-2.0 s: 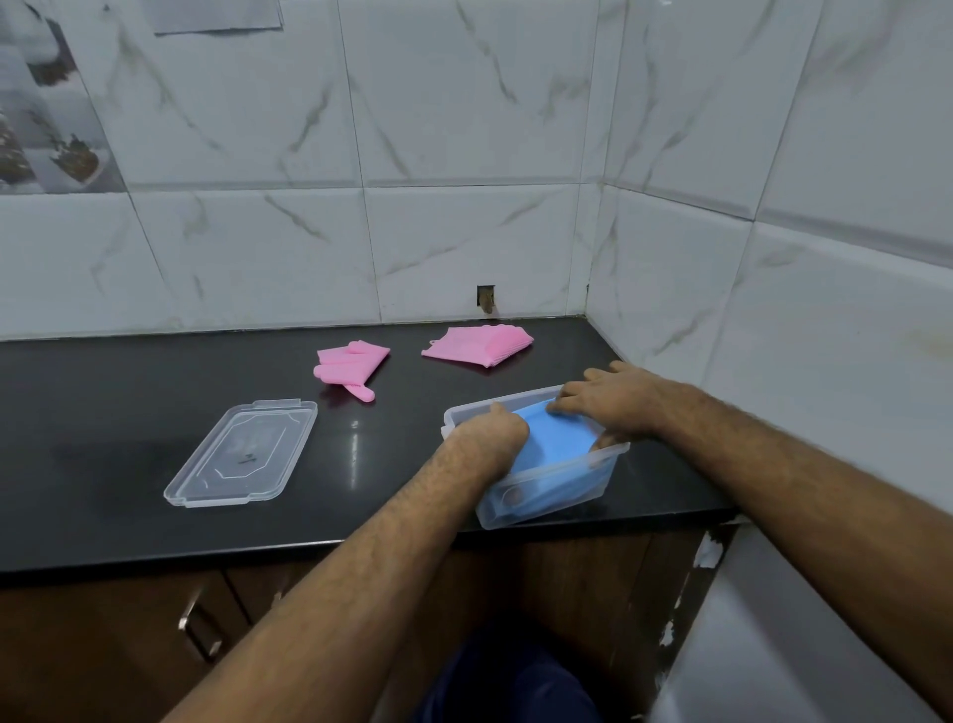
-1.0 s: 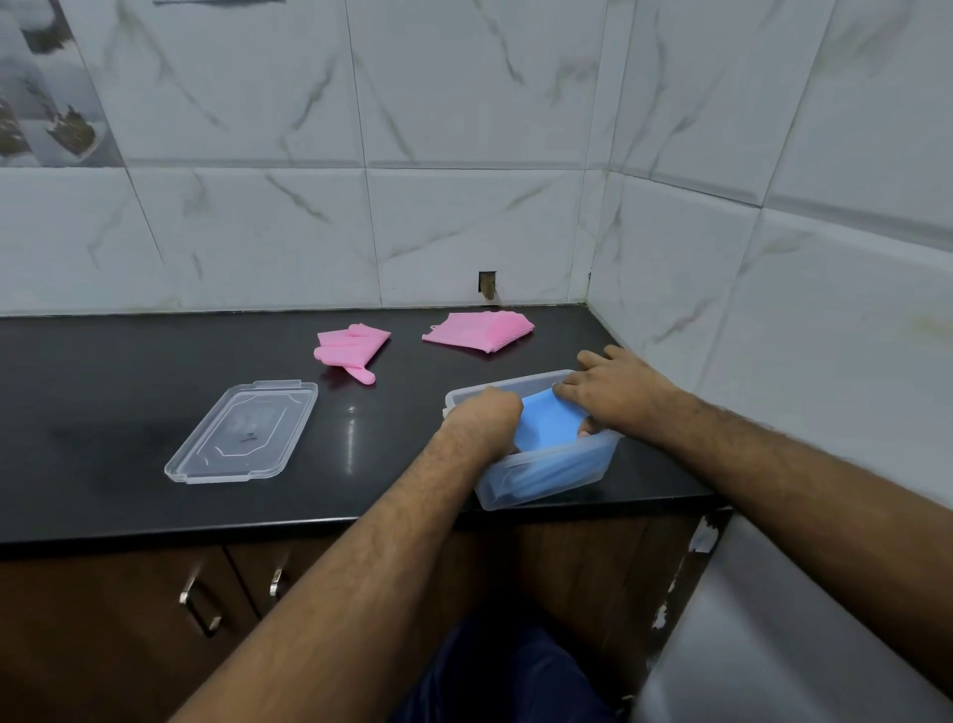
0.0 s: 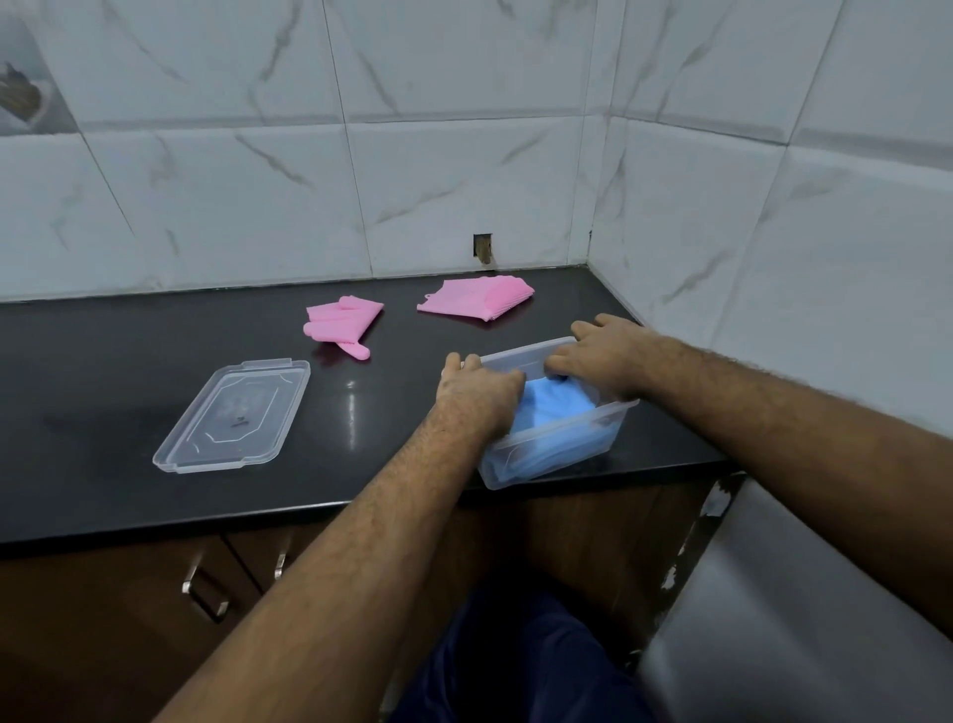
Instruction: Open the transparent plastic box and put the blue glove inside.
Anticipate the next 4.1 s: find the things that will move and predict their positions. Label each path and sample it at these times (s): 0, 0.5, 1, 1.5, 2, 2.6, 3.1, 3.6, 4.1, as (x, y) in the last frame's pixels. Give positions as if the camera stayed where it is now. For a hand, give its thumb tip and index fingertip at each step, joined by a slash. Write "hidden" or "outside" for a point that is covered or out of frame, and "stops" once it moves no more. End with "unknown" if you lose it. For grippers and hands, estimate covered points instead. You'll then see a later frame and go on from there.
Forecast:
transparent plastic box with red clips: (545, 417) (538, 419) (539, 417) (539, 419) (537, 421) (537, 422) (531, 414) (533, 392) (548, 366)
folded blue gloves: (551, 419) (550, 415) (550, 411) (548, 414) (546, 418) (547, 418) (531, 407) (533, 393) (542, 369)
left hand: (499, 411)/(513, 393) (526, 431)/(503, 428) (550, 435)/(500, 408) (509, 442)/(499, 399) (501, 419)/(503, 390) (505, 438)/(500, 410) (538, 458)/(465, 461) (484, 406)/(491, 379) (471, 444)/(439, 386)
right hand: (591, 385)/(557, 377) (577, 404)/(562, 381) (580, 408)/(570, 376) (585, 377)/(568, 366) (587, 383)/(567, 371) (577, 415)/(579, 374) (583, 420)/(576, 411) (566, 398)/(564, 394) (578, 379)/(579, 351)

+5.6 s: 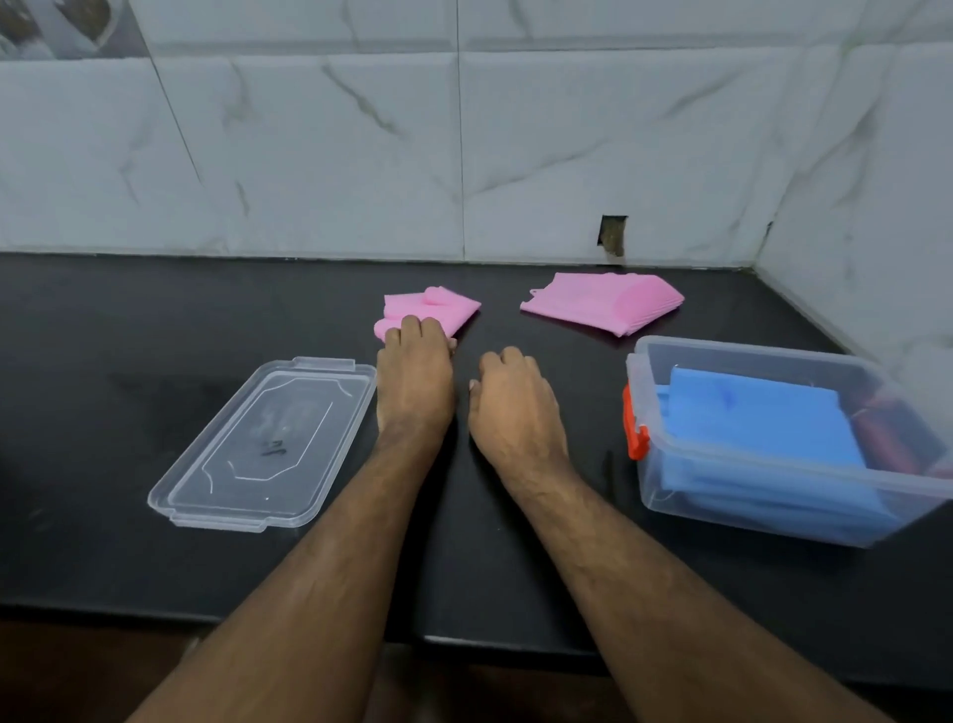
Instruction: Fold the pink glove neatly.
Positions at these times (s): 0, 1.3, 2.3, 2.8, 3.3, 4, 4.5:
pink silicone glove: (427, 313) (508, 330) (465, 432) (526, 461) (530, 462) (541, 462) (541, 462)
pink silicone glove: (606, 301) (606, 301) (606, 301) (606, 301) (606, 301) (579, 295) (551, 329)
left hand: (438, 332)/(431, 337) (511, 347)/(447, 294) (431, 360)/(441, 344) (482, 391)/(456, 336) (512, 365)/(501, 341) (543, 372)/(488, 275) (552, 364)/(558, 332)
right hand: (481, 374)/(485, 370) (528, 335)/(501, 325) (492, 350)/(499, 349) (565, 382)/(577, 356) (577, 317)/(583, 332) (621, 281)/(612, 246) (569, 298)/(581, 246)

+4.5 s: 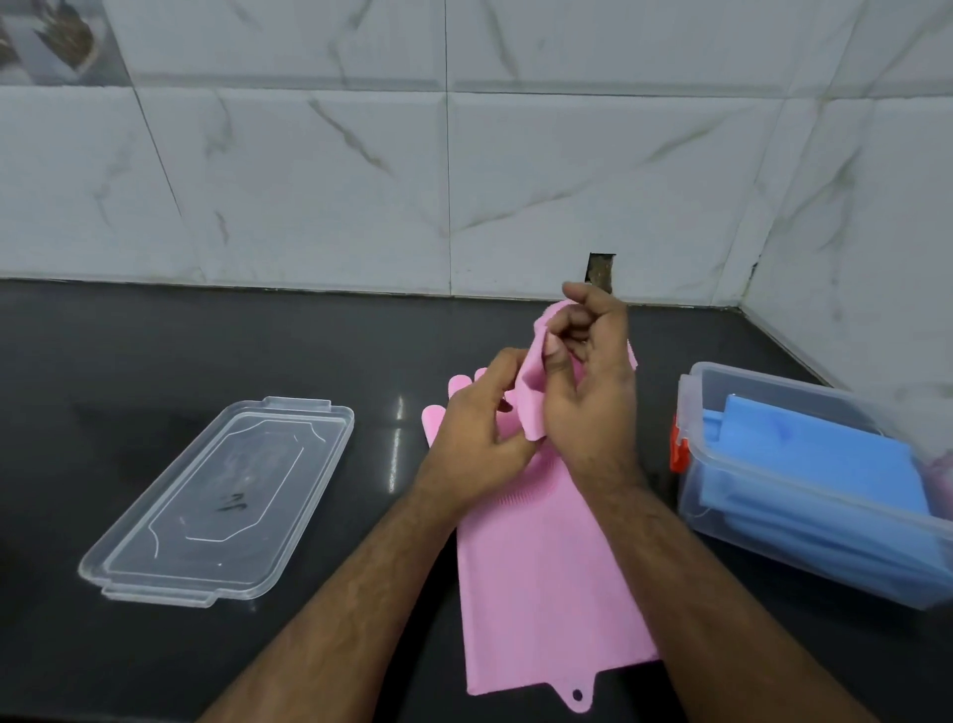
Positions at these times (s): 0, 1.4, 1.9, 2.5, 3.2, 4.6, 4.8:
pink silicone glove: (539, 373) (476, 439) (524, 412) (525, 487) (535, 491) (519, 521) (518, 521)
left hand: (540, 412)/(546, 378) (437, 311)/(527, 348) (511, 406)/(527, 376) (487, 392)/(480, 375) (498, 416)/(511, 408) (465, 393)/(456, 366) (465, 378)/(451, 362)
right hand: (558, 342)/(569, 290) (498, 388)/(463, 348) (540, 343)/(503, 376) (585, 311)/(508, 354) (528, 414)/(539, 416) (559, 399)/(576, 393) (553, 395)/(570, 414)

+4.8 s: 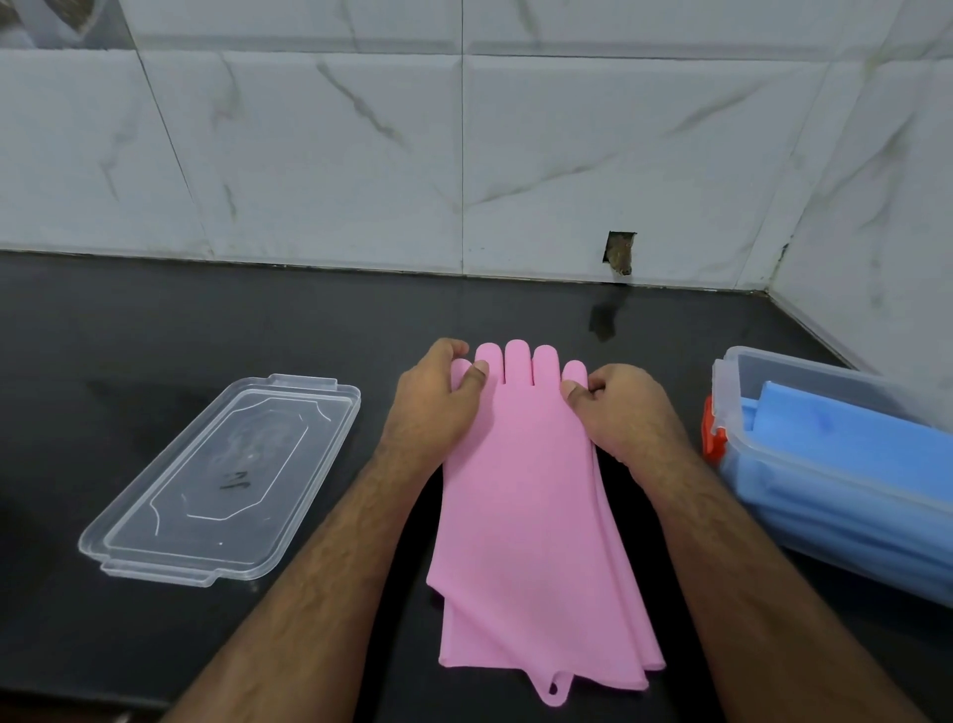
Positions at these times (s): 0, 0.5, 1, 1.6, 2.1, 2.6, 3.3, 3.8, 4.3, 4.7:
pink silicone glove: (476, 647) (476, 647) (505, 628) (499, 547) (482, 494) (485, 489) (499, 494) stops
pink silicone glove: (529, 507) (528, 508) (540, 492) (525, 441) (520, 411) (524, 408) (529, 404) stops
left hand: (476, 358)/(462, 342) (455, 363)/(439, 396) (464, 386)/(460, 368) (452, 375)/(438, 358) (470, 348)/(449, 339) (488, 386)/(465, 343) (500, 417)/(494, 360) (523, 432)/(510, 365) (527, 435)/(504, 375) (534, 439)/(503, 376)
right hand: (568, 378)/(585, 398) (569, 378)/(586, 373) (567, 354)/(579, 380) (566, 368)/(585, 383) (571, 348)/(578, 361) (568, 388)/(562, 408) (575, 377)/(578, 382) (572, 381)/(579, 383) stops

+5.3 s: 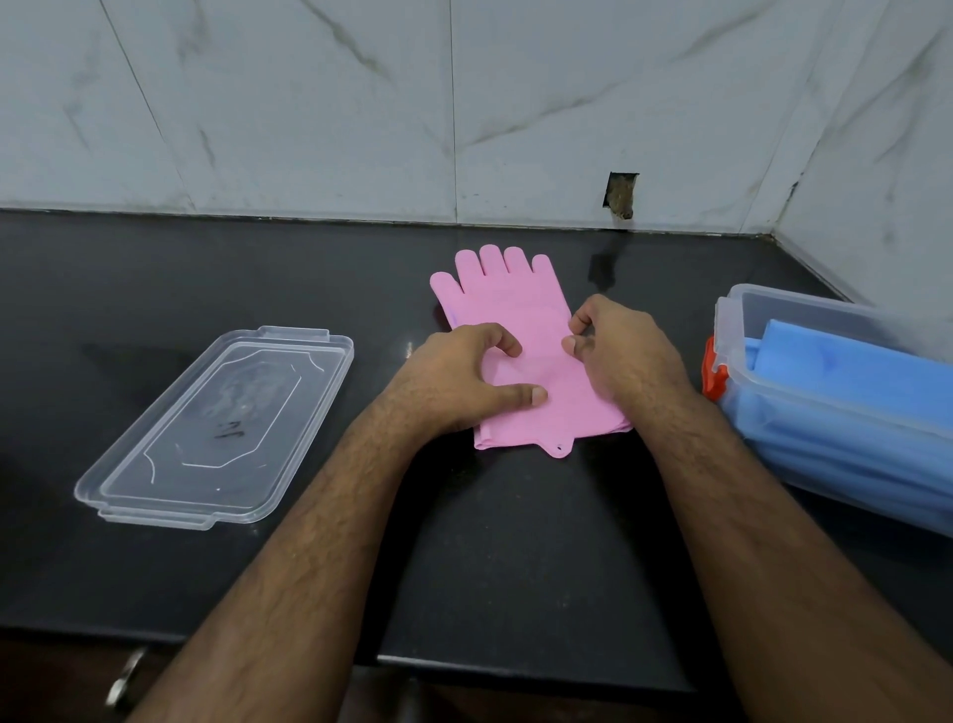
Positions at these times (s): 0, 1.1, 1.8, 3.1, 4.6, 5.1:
pink silicone glove: (497, 441) (498, 441) (498, 440) (498, 439) (517, 438) (513, 437)
left hand: (544, 389)/(518, 351) (543, 395)/(517, 354) (542, 394)/(510, 352) (544, 403)/(511, 353) (534, 395)/(545, 344) (546, 406)/(543, 340)
right hand: (567, 336)/(578, 326) (563, 336)/(578, 326) (568, 338)/(593, 348) (564, 332)/(586, 340) (577, 330)/(581, 308) (564, 333)/(558, 300)

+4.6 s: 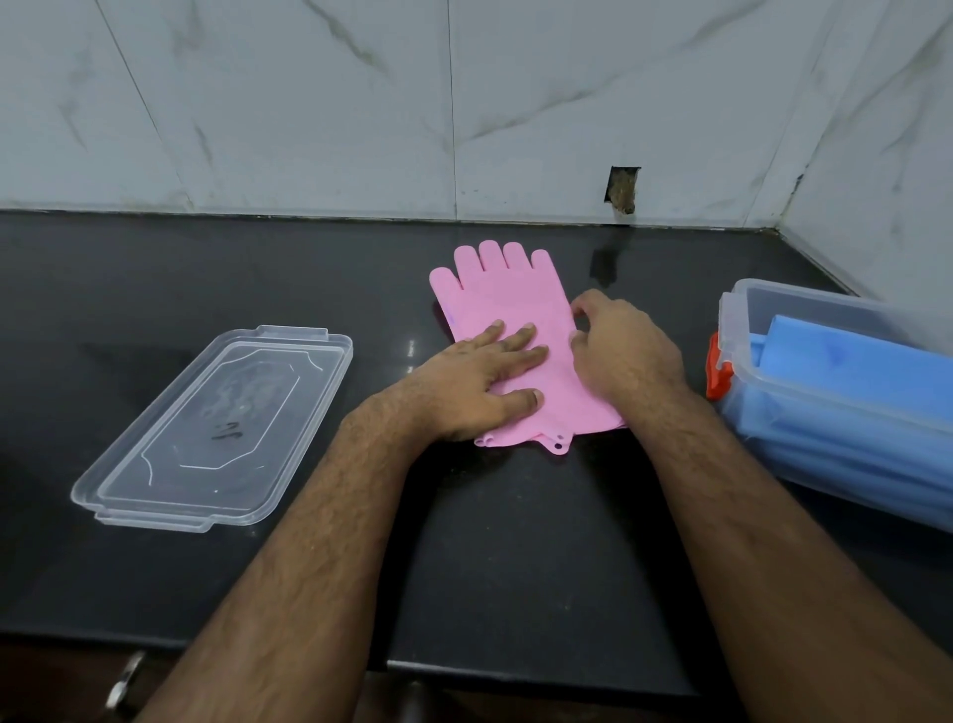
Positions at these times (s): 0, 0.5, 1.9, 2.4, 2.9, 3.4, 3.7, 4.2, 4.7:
pink silicone glove: (518, 437) (514, 437) (535, 376) (547, 431) (594, 520) outside outside (652, 711) (589, 568)
pink silicone glove: (529, 346) (528, 344) (529, 341) (549, 400) (600, 496) outside outside (635, 627) (589, 574)
left hand: (535, 394)/(546, 342) (547, 405)/(544, 338) (557, 424)/(543, 369) (555, 541)/(493, 405) (484, 594)/(517, 541) outside outside (510, 677)/(566, 722) (496, 534)/(499, 589)
right hand: (578, 327)/(582, 305) (565, 330)/(559, 297) (594, 368)/(614, 350) (625, 468)/(611, 453) (650, 680)/(638, 618) outside outside (754, 707)/(777, 670) (692, 515)/(694, 576)

